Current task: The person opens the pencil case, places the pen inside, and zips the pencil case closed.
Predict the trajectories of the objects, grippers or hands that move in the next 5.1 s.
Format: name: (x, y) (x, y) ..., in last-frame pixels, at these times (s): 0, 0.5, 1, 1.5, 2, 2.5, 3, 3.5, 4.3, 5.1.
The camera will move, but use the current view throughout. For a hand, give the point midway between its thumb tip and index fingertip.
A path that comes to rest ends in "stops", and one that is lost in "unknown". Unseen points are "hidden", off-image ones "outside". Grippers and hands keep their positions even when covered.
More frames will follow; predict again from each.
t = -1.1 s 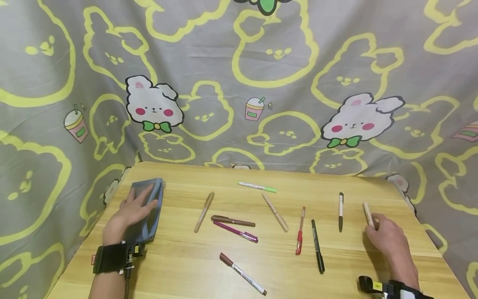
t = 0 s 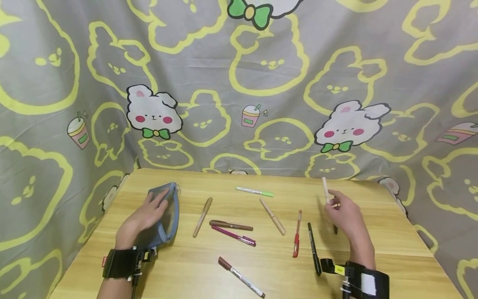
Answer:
blue mesh pencil case: (162, 218) (167, 217) (170, 218) (170, 218) (171, 217) (173, 217) (174, 217) (176, 216) stops
cream white pen: (327, 195) (299, 189) (272, 188) (255, 190) (234, 194) (223, 199) (214, 203) (204, 208) (182, 219) hidden
left hand: (172, 195) (177, 195) (182, 196) (181, 194) (180, 194) (181, 194) stops
right hand: (335, 199) (306, 192) (280, 190) (261, 193) (238, 197) (227, 201) (218, 206) (209, 212) (194, 213) (216, 202)

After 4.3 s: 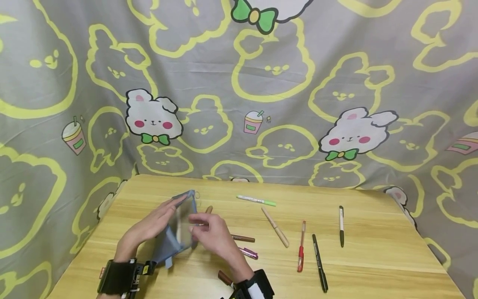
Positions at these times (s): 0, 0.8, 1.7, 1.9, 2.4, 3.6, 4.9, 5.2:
beige pen: (276, 227) (276, 227) (276, 227) (276, 227) (276, 227) (273, 223) (272, 202) (269, 200)
right hand: (194, 223) (217, 211) (273, 191) (282, 193) (282, 205) (278, 223) (279, 202) (275, 201)

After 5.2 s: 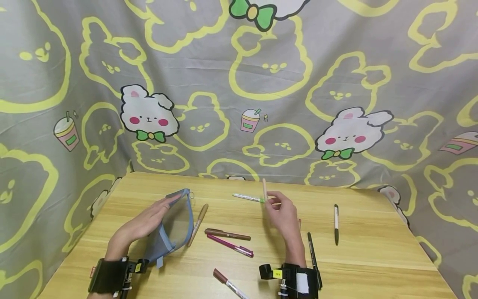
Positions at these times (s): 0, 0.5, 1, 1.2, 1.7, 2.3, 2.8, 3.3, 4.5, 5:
beige pen: (266, 199) (252, 197) (240, 196) (234, 197) (224, 202) (210, 209) (195, 218) (183, 222) hidden hidden
right hand: (271, 199) (257, 195) (246, 195) (239, 198) (229, 204) (216, 213) (200, 222) (188, 222) (215, 218) (222, 229)

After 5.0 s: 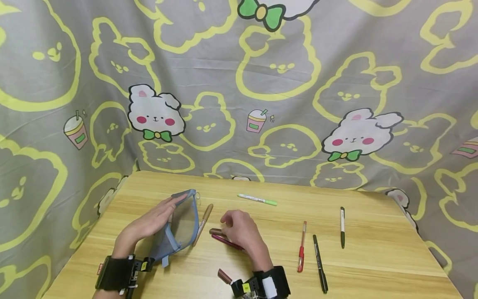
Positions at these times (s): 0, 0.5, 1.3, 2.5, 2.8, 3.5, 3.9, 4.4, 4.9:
brown pen: (220, 233) (226, 234) (228, 230) (229, 215) (225, 215) (216, 220) (209, 222) (205, 222) (195, 224)
right hand: (227, 229) (234, 235) (236, 234) (233, 214) (230, 217) (220, 217) (213, 220) (208, 221) (198, 224)

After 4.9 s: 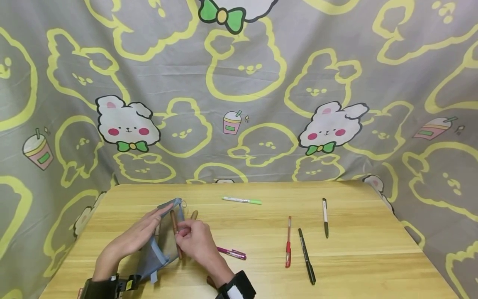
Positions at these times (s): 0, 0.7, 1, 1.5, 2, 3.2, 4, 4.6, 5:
brown pen: (177, 232) (161, 232) stops
white pen with dark grip: (326, 218) (326, 218) (326, 218) (326, 218) (326, 218) (326, 218) (325, 217) (326, 217) (320, 208)
right hand: (180, 232) (182, 226) (186, 226) (211, 215) (242, 205) (325, 192) (332, 213) (334, 217) (327, 207)

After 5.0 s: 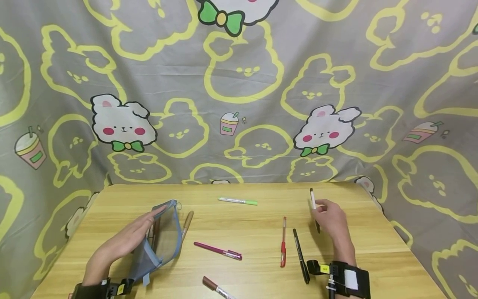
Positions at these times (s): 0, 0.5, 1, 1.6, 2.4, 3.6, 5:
white pen with dark grip: (314, 208) (299, 200) (278, 207) (265, 203) (212, 211) (171, 230) (157, 232)
right hand: (321, 208) (305, 199) (283, 204) (270, 200) (216, 209) (179, 229) (193, 230)

